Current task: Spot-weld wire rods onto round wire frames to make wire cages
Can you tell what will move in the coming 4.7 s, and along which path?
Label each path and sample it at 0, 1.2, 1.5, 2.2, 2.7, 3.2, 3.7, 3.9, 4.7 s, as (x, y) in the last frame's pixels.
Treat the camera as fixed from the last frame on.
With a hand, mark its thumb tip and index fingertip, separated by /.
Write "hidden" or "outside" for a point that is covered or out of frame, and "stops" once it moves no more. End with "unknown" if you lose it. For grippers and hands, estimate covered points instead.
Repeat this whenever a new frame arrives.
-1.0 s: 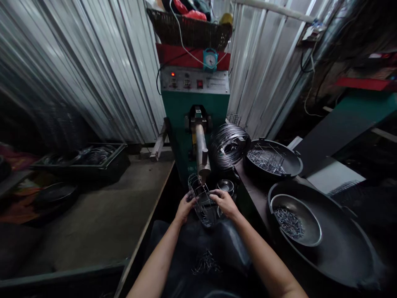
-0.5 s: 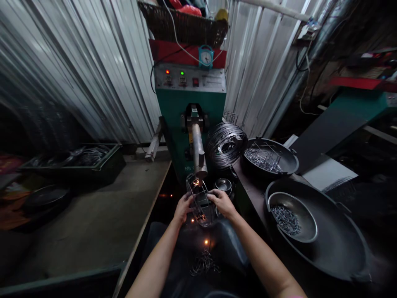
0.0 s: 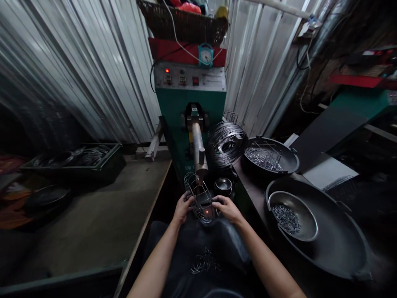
left hand: (194, 196)/(192, 191) (195, 195)/(197, 199) (194, 195)/(198, 198) (197, 211)/(196, 197) (198, 206)/(195, 194) (197, 205)/(193, 192) (198, 205)/(193, 192) (199, 202)/(193, 191) (199, 198)/(194, 190)
right hand: (211, 204)/(210, 203) (206, 193)/(206, 195) (207, 195)/(206, 195) (211, 211)/(210, 211) (206, 193)/(204, 195) (208, 196)/(208, 196) (210, 205)/(211, 205) (208, 196)/(208, 197) (205, 193)/(206, 193)

